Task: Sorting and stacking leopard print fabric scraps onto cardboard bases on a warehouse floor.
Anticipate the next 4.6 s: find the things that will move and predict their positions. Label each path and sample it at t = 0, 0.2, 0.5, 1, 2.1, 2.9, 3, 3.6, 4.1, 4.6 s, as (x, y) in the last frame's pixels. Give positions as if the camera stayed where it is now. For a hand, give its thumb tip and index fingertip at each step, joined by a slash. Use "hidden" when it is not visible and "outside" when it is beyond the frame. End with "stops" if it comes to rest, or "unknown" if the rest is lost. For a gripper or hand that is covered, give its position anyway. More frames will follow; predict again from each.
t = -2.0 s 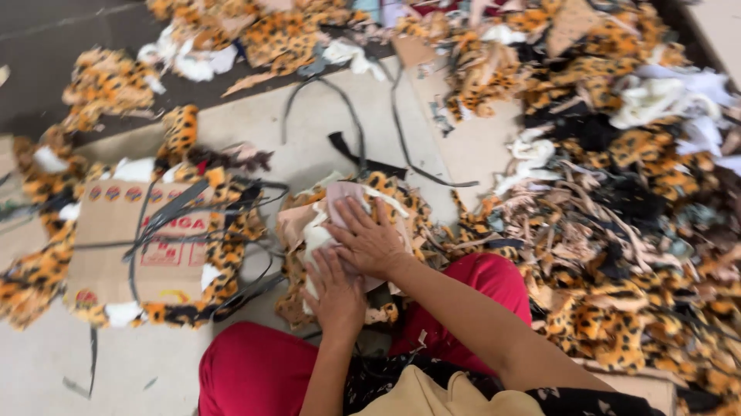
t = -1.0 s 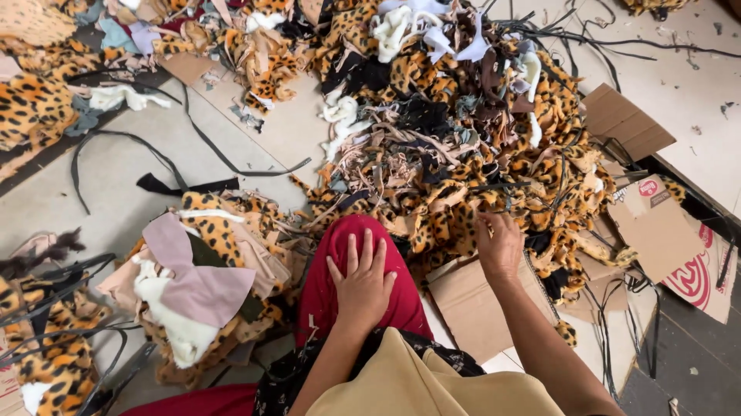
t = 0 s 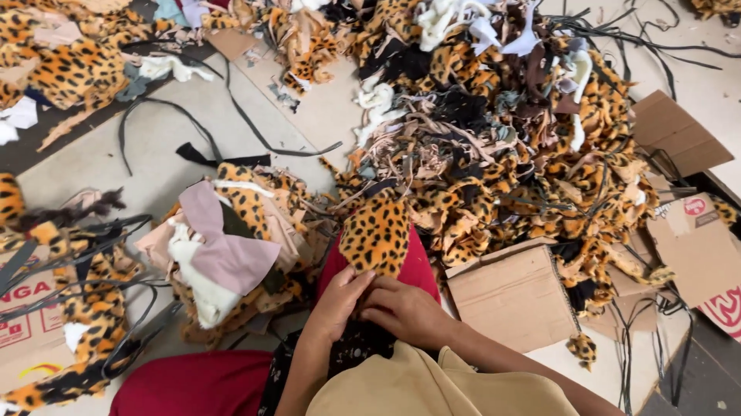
wide leopard print fabric piece: (376, 236) (371, 257) (369, 272) (326, 309) (207, 228) (209, 221) stops
left hand: (374, 270)/(370, 283) (360, 279)/(371, 274) (350, 292)/(361, 281) (283, 352)/(297, 321) (157, 298)/(127, 294) (214, 262)/(177, 253) (210, 261)/(172, 250) (225, 261)/(193, 248) (380, 239)/(373, 203) (399, 238)/(383, 208)
right hand: (364, 313)/(364, 311) (393, 268)/(388, 314) (395, 227)/(354, 230) (319, 272)/(302, 278) (207, 218)/(216, 188) (200, 242)/(187, 217) (204, 246)/(190, 223) (208, 247)/(194, 223) (380, 215)/(373, 195) (431, 200)/(434, 191)

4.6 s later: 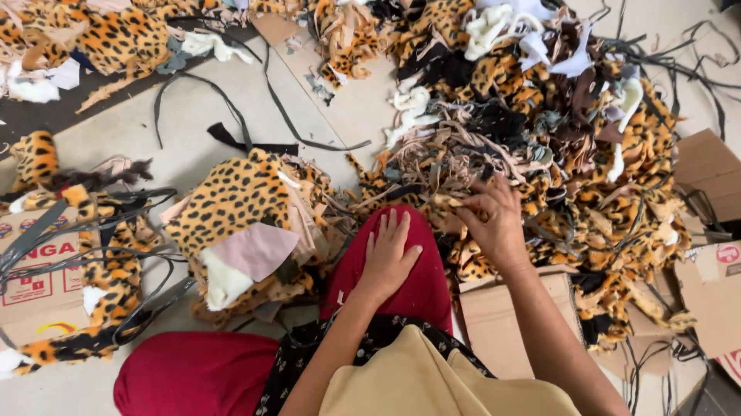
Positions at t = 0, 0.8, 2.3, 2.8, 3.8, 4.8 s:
short leopard print fabric strip: (448, 203) (348, 268) (282, 266) stops
left hand: (420, 246)/(407, 213) (322, 279)/(325, 269) (238, 290)/(237, 281) (277, 286)/(249, 261) (409, 276)/(419, 242) (357, 316)/(361, 287)
right hand: (457, 212)/(462, 203) (400, 235)/(390, 230) (297, 236)/(300, 211) (252, 257)/(233, 233) (454, 273)/(454, 265) (366, 302)/(346, 302)

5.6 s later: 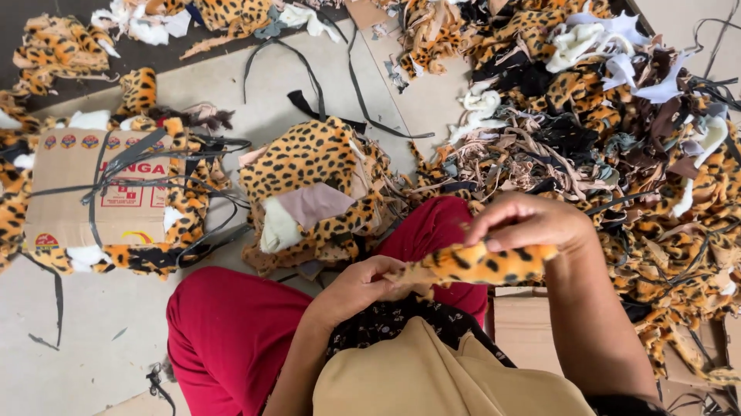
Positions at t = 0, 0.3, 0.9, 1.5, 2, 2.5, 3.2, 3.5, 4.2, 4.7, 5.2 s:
long leopard print fabric strip: (477, 265) (494, 301) (495, 286) (308, 217) (309, 200) (276, 241) (291, 200) (291, 200) (291, 200) (291, 197) (302, 199)
left hand: (402, 287)/(406, 270) (420, 284)/(430, 267) (414, 273)/(413, 280) (247, 239)/(254, 240) (248, 230)/(255, 227) (236, 259)/(241, 247) (313, 212)/(293, 194) (316, 213)/(295, 196) (335, 229)/(310, 209) (266, 251)/(240, 236) (304, 227)/(274, 208)
right hand: (486, 245)/(468, 252) (512, 292)/(489, 289) (521, 279)/(500, 272) (295, 198)/(279, 203) (343, 176)/(340, 162) (264, 227)/(270, 232) (294, 198)/(285, 174) (299, 198)/(289, 177) (319, 226)/(317, 196) (259, 214)/(276, 220) (308, 176)/(307, 164)

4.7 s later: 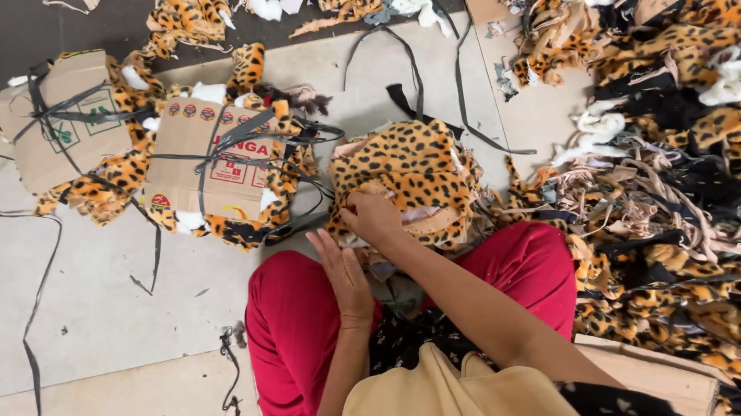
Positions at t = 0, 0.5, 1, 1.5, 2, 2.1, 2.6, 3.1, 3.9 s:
long leopard print fabric strip: (368, 193) (385, 201) (389, 197) stops
left hand: (346, 250)/(323, 229) (387, 234)/(360, 208) (397, 235)/(383, 210) (425, 231)/(403, 202) (601, 317)/(600, 279) (612, 321)/(603, 281) (601, 310)/(598, 276) (595, 291)/(597, 257) (708, 227)/(686, 194)
right hand: (339, 208)/(354, 216) (399, 181)/(400, 169) (385, 207)/(378, 181) (408, 214)/(409, 180) (593, 287)/(611, 262) (595, 297)/(618, 277) (571, 292)/(581, 272) (577, 273)/(595, 244) (706, 209)/(726, 200)

